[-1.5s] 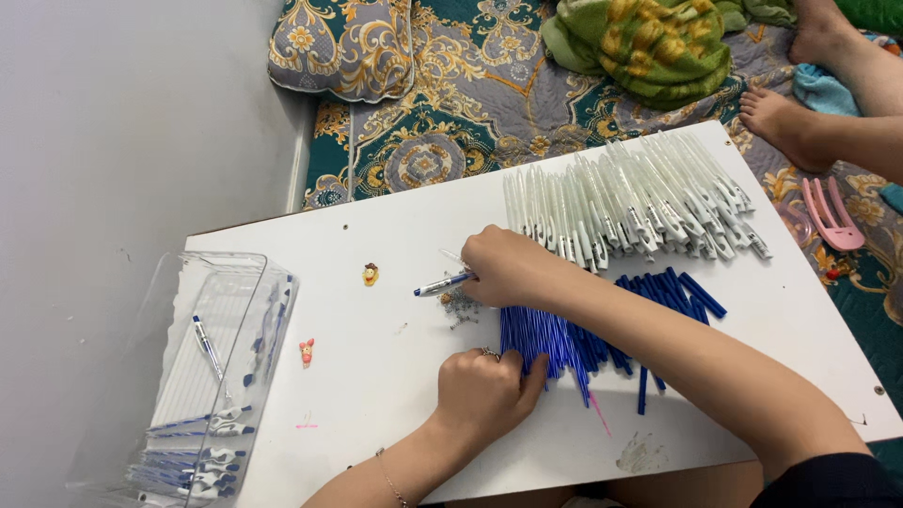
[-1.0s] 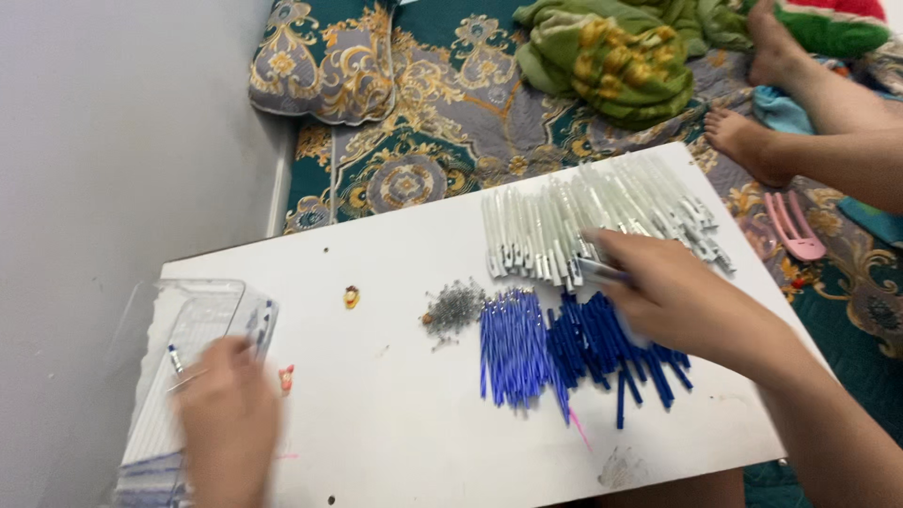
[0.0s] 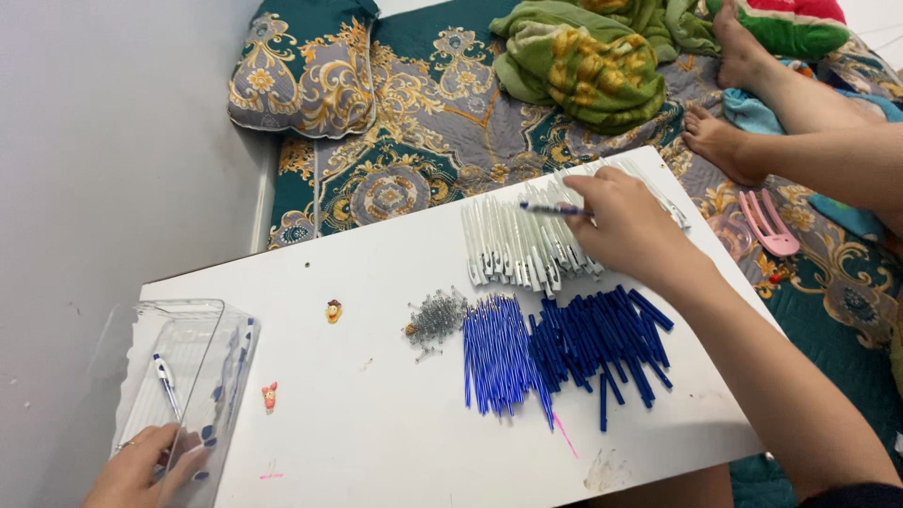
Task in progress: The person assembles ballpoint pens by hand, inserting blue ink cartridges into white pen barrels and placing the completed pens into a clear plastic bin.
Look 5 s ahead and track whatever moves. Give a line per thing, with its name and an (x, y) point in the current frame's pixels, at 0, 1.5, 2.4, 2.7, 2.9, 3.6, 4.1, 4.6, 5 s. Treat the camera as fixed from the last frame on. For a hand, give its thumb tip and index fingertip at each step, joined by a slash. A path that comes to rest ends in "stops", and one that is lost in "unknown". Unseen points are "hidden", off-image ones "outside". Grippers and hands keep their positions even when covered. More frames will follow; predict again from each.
blue and white pen: (559, 210) (554, 331) (553, 339) (556, 343) (558, 343) (552, 352) (546, 358) stops
small bunch of assembled pens: (234, 364) (187, 373) (288, 321) (303, 337) (288, 334) (298, 363) (304, 346) (293, 351) (293, 351)
left hand: (205, 445)/(182, 467) (225, 377)/(209, 365) (288, 348)/(300, 344) (289, 352)/(306, 337) (299, 331)/(291, 340) (240, 365)/(266, 368) (294, 340)/(268, 343) (241, 330)/(228, 305) outside/(144, 495)
right hand: (575, 217)/(563, 187) (524, 311)/(515, 291) (522, 313)/(514, 294) (525, 316)/(516, 298) (526, 316)/(517, 296) (518, 326)/(514, 309) (514, 332)/(508, 315) (512, 337)/(506, 320) (513, 340)/(506, 323)

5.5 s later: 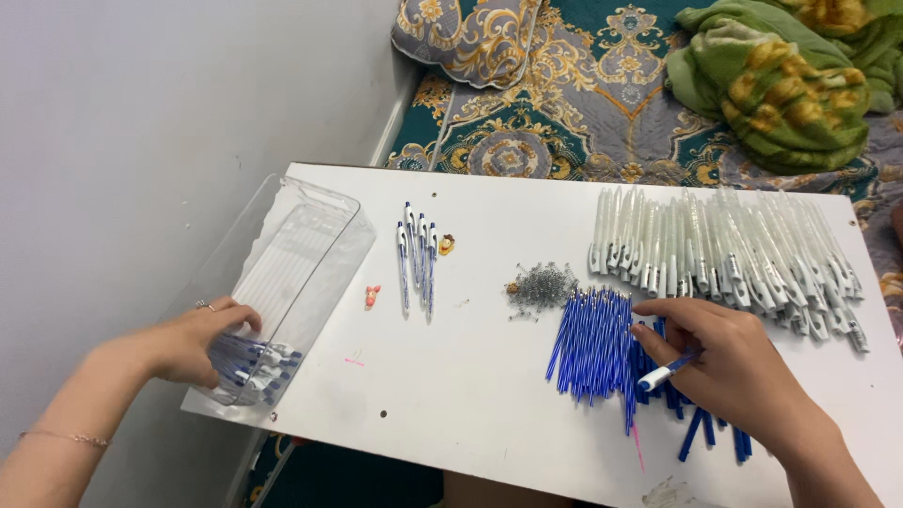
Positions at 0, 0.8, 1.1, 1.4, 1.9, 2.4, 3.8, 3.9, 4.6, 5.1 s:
blue and white pen: (670, 370) (667, 366) (669, 371) (673, 369) (670, 373) (716, 363) (762, 403) (758, 409) (781, 395) (879, 363)
large bunch of assembled pens: (254, 363) (279, 338) (284, 309) (179, 259) (406, 244) (407, 238) (406, 271) stops
pen with clear and white barrel: hidden hidden hidden hidden hidden (426, 241) (633, 336) (634, 334) (641, 341) (646, 352)
left hand: (203, 378)/(254, 345) (237, 355)/(258, 330) (259, 333)/(252, 326) (193, 293)/(170, 300) (392, 271)/(371, 243) (405, 262)/(381, 232) (638, 348)/(669, 330) (638, 347)/(657, 353) (641, 354)/(649, 380) (645, 366)/(681, 356)
right hand: (639, 335)/(634, 314) (644, 332)/(636, 308) (646, 334)/(639, 314) (648, 334)/(638, 313) (643, 337)/(635, 316) (667, 315)/(631, 307) (661, 354)/(684, 357) (656, 342)/(691, 362) (681, 356)/(689, 361) (792, 304)/(749, 339)

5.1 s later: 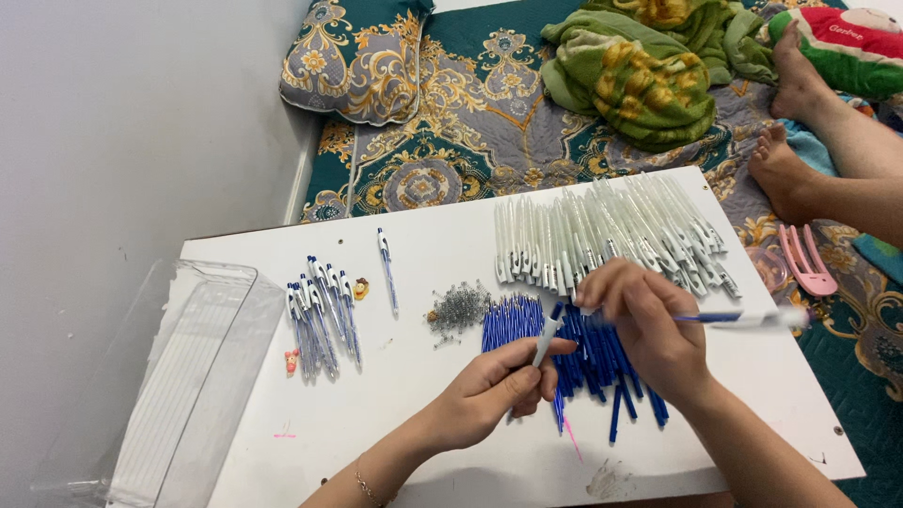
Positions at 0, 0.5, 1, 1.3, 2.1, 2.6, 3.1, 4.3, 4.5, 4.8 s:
blue and white pen: (705, 319) (653, 344) (659, 333) (615, 347) (695, 337) (846, 291) (670, 307) (490, 184) (486, 209) (489, 208)
pen with clear and white barrel: (540, 353) (523, 339) (495, 319) (483, 351) (574, 304) (703, 253) (614, 329) hidden hidden hidden
left hand: (539, 368)/(572, 347) (513, 341)/(543, 329) (487, 316)/(517, 304) (485, 308)/(496, 298) (517, 334)/(530, 326) (540, 364)/(554, 371) (544, 370)/(548, 370) (380, 279)/(363, 290) (389, 282)/(370, 288) (377, 283)/(369, 283)
right hand: (633, 283)/(611, 321) (561, 316)/(549, 313) (624, 307)/(608, 321) (622, 325)/(599, 332) (594, 303)/(581, 291) (750, 215)/(719, 231) (573, 300)/(572, 303) (510, 217)/(529, 205) (508, 232)/(525, 195) (528, 226)/(535, 201)

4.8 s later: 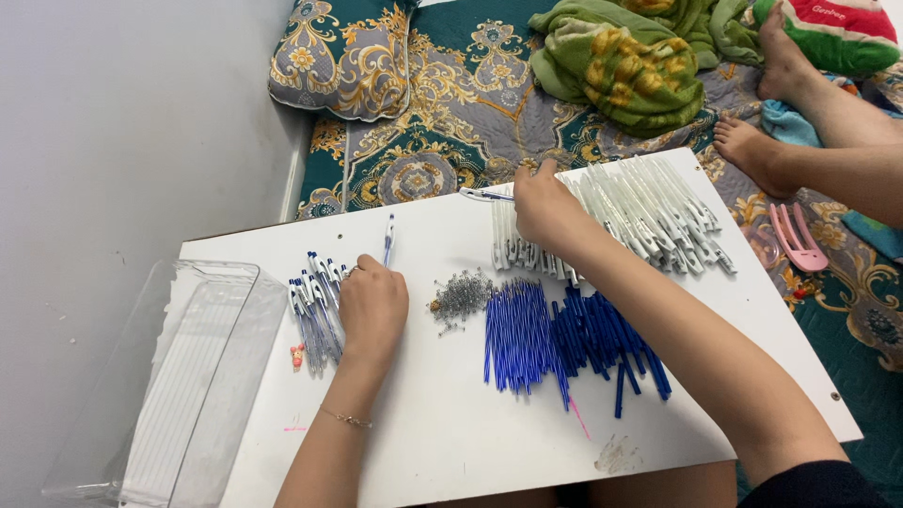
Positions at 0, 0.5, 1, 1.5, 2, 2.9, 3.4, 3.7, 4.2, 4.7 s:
blue and white pen: (490, 196) (581, 245) (614, 285) (615, 323) (627, 241) (619, 306) (608, 301) (678, 256) (644, 265) (636, 250)
pen with clear and white barrel: (388, 250) (485, 264) (523, 289) (526, 290) (550, 305) (534, 330) (538, 281) (589, 265) (605, 315) (595, 309)
blue ink cartridge: hidden hidden hidden hidden hidden hidden hidden (542, 329) (542, 301) (514, 354)
left hand: (382, 275)/(374, 276) (497, 296)/(511, 271) (525, 330)/(536, 316) (530, 331)/(538, 313) (535, 350)/(548, 338) (522, 323)/(502, 281) (502, 304)/(507, 299) (534, 329)/(552, 330) (536, 333)/(541, 332) (535, 353)/(526, 360)
right hand: (529, 211)/(535, 187) (568, 243)/(533, 242) (547, 285)/(544, 281) (543, 293)/(540, 290) (565, 251)/(552, 259) (624, 310)/(610, 292) (542, 282)/(528, 269) (604, 234)/(594, 235) (563, 277)/(554, 274) (559, 258)/(563, 275)

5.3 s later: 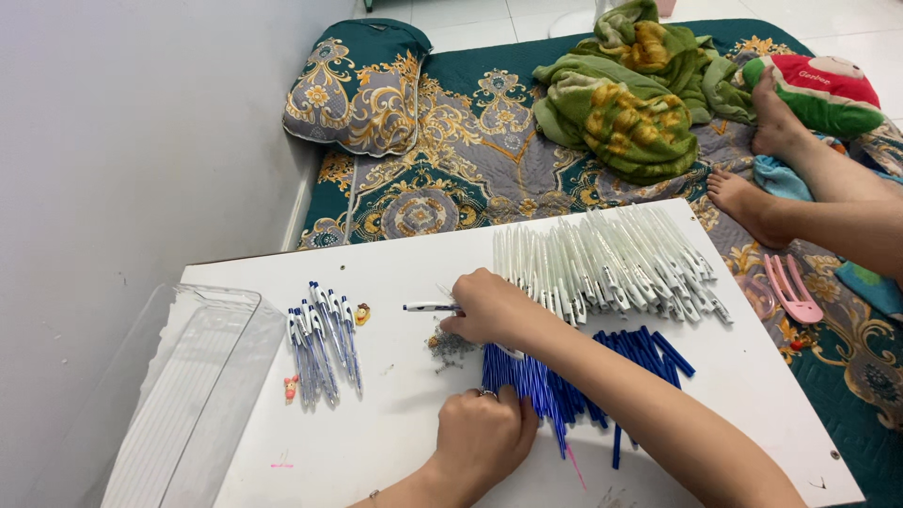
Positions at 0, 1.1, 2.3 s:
blue and white pen: (435, 308) (527, 242) (617, 353)
pen with clear and white barrel: hidden (381, 283) (512, 359)
left hand: (525, 400)/(502, 415) (392, 300)/(378, 310) (511, 361)/(526, 342)
right hand: (443, 328)/(476, 322) (581, 252)/(567, 244) (548, 349)/(542, 356)

